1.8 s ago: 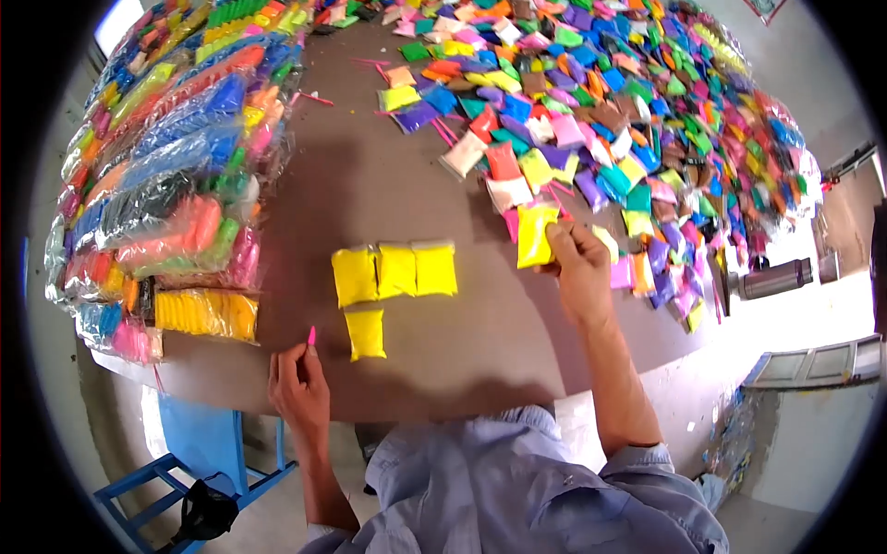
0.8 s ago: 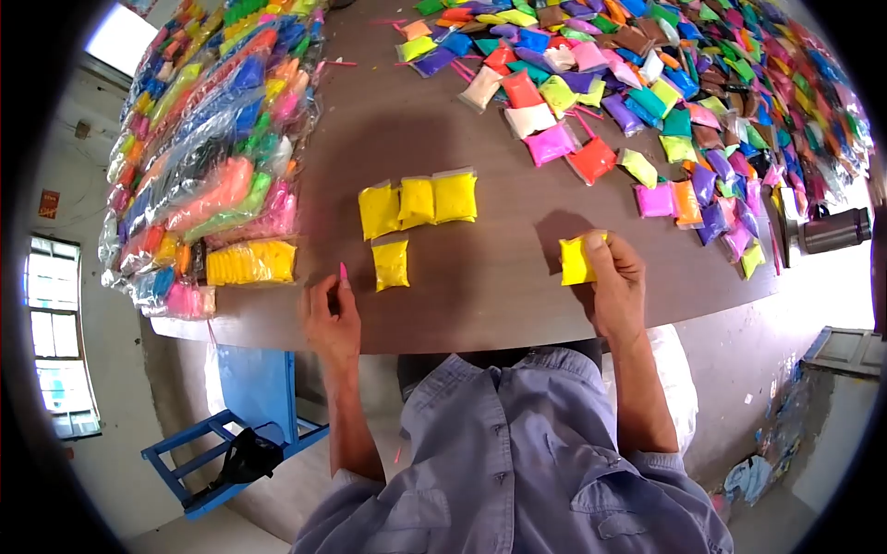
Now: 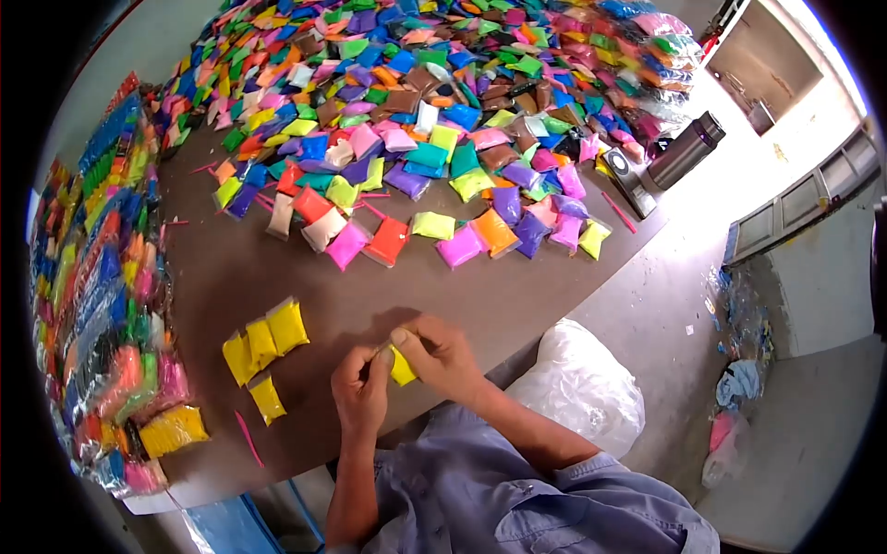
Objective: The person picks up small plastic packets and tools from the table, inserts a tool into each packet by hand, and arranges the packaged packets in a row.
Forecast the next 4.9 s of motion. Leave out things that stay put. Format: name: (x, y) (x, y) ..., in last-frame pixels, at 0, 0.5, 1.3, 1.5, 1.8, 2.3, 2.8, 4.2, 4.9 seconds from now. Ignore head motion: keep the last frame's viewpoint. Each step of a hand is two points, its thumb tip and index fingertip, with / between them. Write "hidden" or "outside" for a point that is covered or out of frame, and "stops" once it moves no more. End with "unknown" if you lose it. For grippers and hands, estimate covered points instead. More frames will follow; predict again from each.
yellow clay packet: (402, 366) (391, 360) (390, 346) (397, 339) (396, 337) (392, 352) (389, 363) (392, 344) (393, 339)
left hand: (385, 352)/(381, 359) (397, 352)/(394, 356) (397, 352)/(392, 355) (403, 355)/(396, 364) (398, 356)/(391, 363) (386, 350)/(382, 365) (377, 351)/(375, 351) (391, 349)/(386, 356) (400, 353)/(388, 354)
right hand: (396, 335)/(395, 337) (398, 326)/(400, 335) (399, 325)/(400, 335) (409, 317)/(407, 328) (406, 321)/(406, 331) (399, 330)/(402, 339) (392, 339)/(400, 346) (402, 327)/(402, 341) (409, 322)/(405, 334)

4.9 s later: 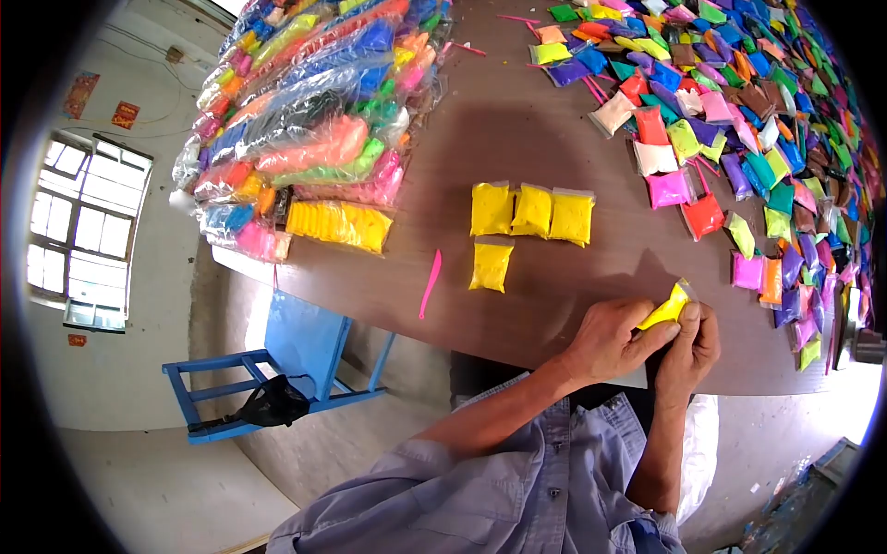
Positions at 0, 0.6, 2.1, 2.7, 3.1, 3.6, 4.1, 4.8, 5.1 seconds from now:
yellow clay packet: (667, 309) (672, 309) (654, 332) (680, 354) (709, 357) (693, 350) (647, 374) (638, 366) (639, 366)
left hand: (667, 326)/(652, 317) (670, 333)/(652, 317) (653, 309)/(650, 302) (654, 293)/(649, 302) (642, 376)/(628, 379) (594, 400)/(588, 395) (647, 361)/(640, 353) (629, 342)/(626, 346) (630, 347)/(627, 347)
right hand: (693, 307)/(676, 311) (696, 308)/(684, 301) (662, 323)/(661, 317) (689, 346)/(686, 345) (717, 356)/(722, 350) (704, 346)/(708, 341) (661, 355)/(658, 354) (654, 358)/(652, 354) (646, 358)/(649, 353)

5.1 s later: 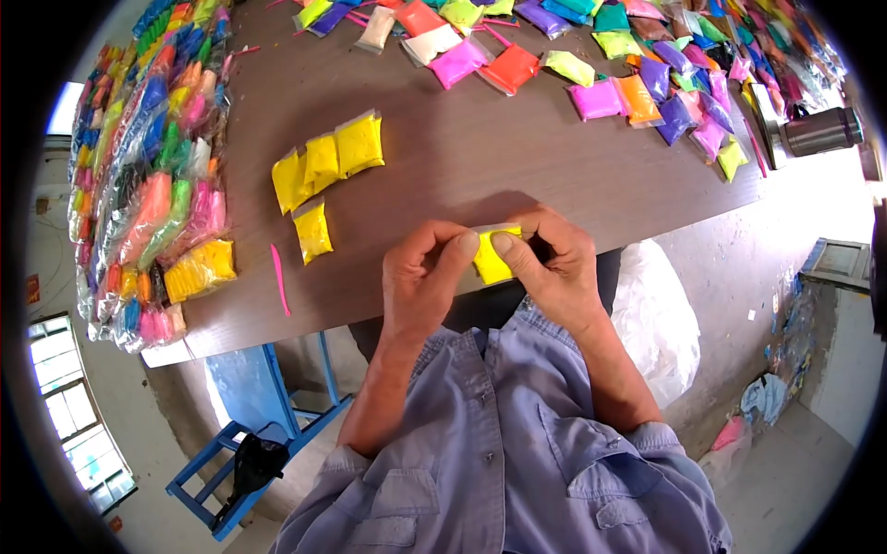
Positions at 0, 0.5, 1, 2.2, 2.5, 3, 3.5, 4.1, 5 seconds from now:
yellow clay packet: (496, 253) (492, 246) (482, 237) (489, 217) (494, 224) (496, 241) (489, 239) (490, 227) (503, 205)
left hand: (470, 237)/(471, 240) (468, 235)/(469, 233) (470, 245)/(471, 241) (485, 244)/(476, 238) (484, 245)/(480, 239) (477, 224)/(476, 237) (457, 199)/(463, 213) (467, 197)/(474, 198) (479, 200)/(486, 204)
right hand: (499, 241)/(502, 234) (493, 249)/(498, 229) (498, 233)/(497, 229) (499, 219)/(517, 234) (503, 220)/(511, 220) (510, 222)/(514, 215) (519, 214)/(514, 201) (519, 204)/(523, 201) (520, 200)/(526, 203)

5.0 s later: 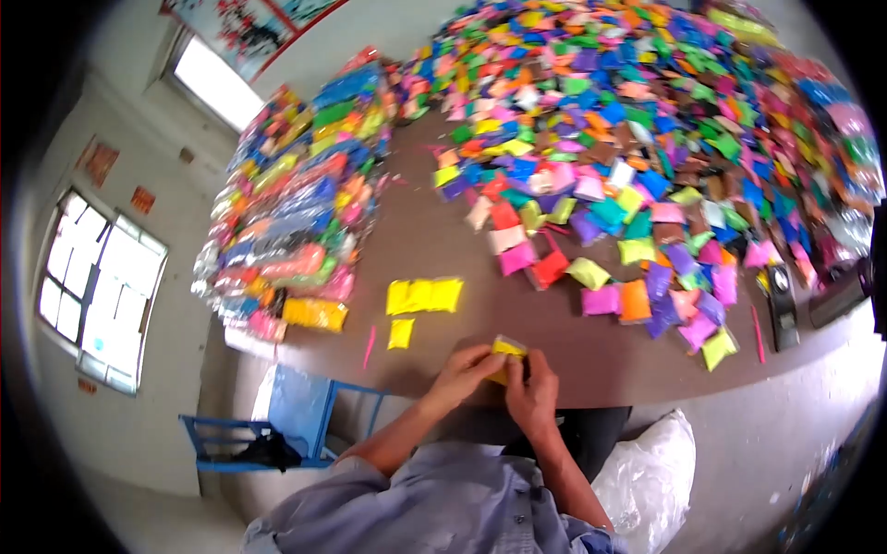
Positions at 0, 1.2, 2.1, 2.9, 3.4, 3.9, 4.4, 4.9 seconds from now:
yellow clay packet: (506, 359) (510, 360) (503, 373) (497, 375) (499, 375) (492, 386) (488, 402) (488, 414)
left hand: (494, 351)/(501, 355) (496, 369)/(498, 365) (497, 359)/(501, 362) (493, 353)/(492, 362) (499, 353)/(490, 366) (488, 363)/(491, 373) (492, 389)/(495, 386) (494, 395)/(495, 394)
right hand: (512, 358)/(519, 362) (525, 351)/(519, 354) (513, 364)/(514, 361) (542, 449)/(542, 451) (649, 422)/(671, 414) (499, 402)/(523, 383) (487, 405)/(497, 402) (485, 411)/(493, 410)

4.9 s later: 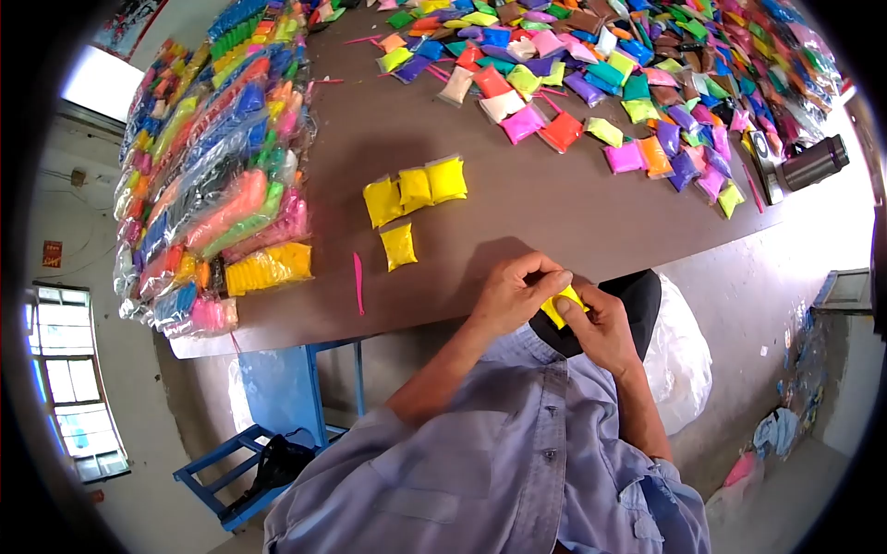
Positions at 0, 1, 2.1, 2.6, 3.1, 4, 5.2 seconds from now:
yellow clay packet: (561, 305) (588, 243) (595, 245) stops
pink plastic sculpting tool: (359, 283) (357, 278) (353, 279) (556, 240) (572, 228) (569, 217) (550, 225)
left hand: (565, 278)/(560, 279) (355, 264)/(348, 266) (353, 279)/(347, 280) (569, 241)/(571, 235) (589, 227)/(588, 224) (580, 217)/(579, 214) (564, 223)/(561, 223)
right hand: (559, 301)/(561, 299) (581, 259)/(597, 240) (597, 271)/(608, 254) (594, 271)/(606, 251) (595, 268)/(606, 246) (596, 269)/(610, 249) (602, 268)/(607, 252)

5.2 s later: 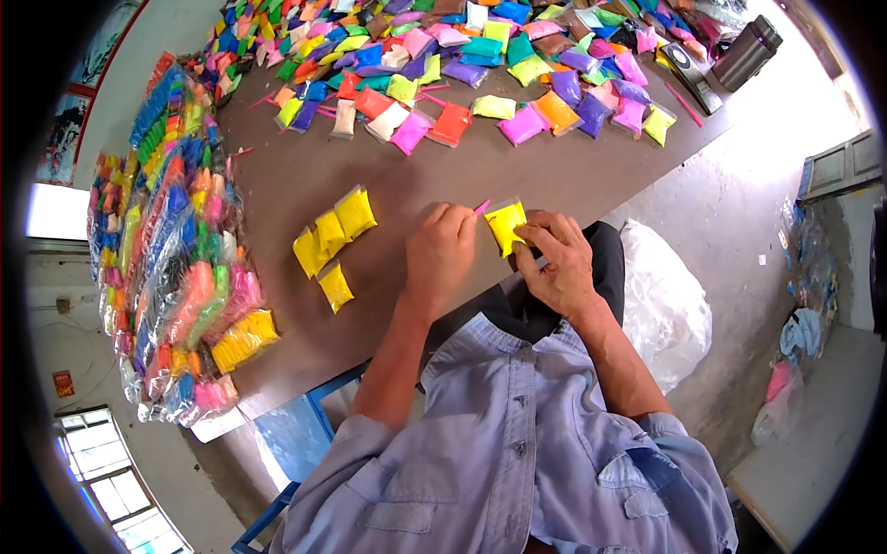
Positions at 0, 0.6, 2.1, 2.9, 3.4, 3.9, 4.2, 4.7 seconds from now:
yellow clay packet: (507, 227) (507, 231) (510, 230) (507, 232) (498, 239) (490, 240) (491, 238) (485, 235)
pink plastic sculpting tool: (464, 222) (469, 217) (490, 200) (462, 213) (473, 240) (453, 244) (466, 254) (461, 250)
left hand: (472, 217)/(469, 217) (473, 214)/(472, 211) (495, 197)/(494, 196) (466, 211)/(464, 210) (477, 235)/(473, 234) (459, 245)/(456, 245) (471, 252)/(469, 251) (469, 249)/(466, 251)
right hand: (524, 249)/(522, 231) (511, 240)/(511, 222) (513, 241)/(511, 225) (511, 241)/(511, 219) (514, 250)/(512, 231) (511, 250)/(515, 236) (509, 251)/(517, 240) (507, 259)/(510, 233)

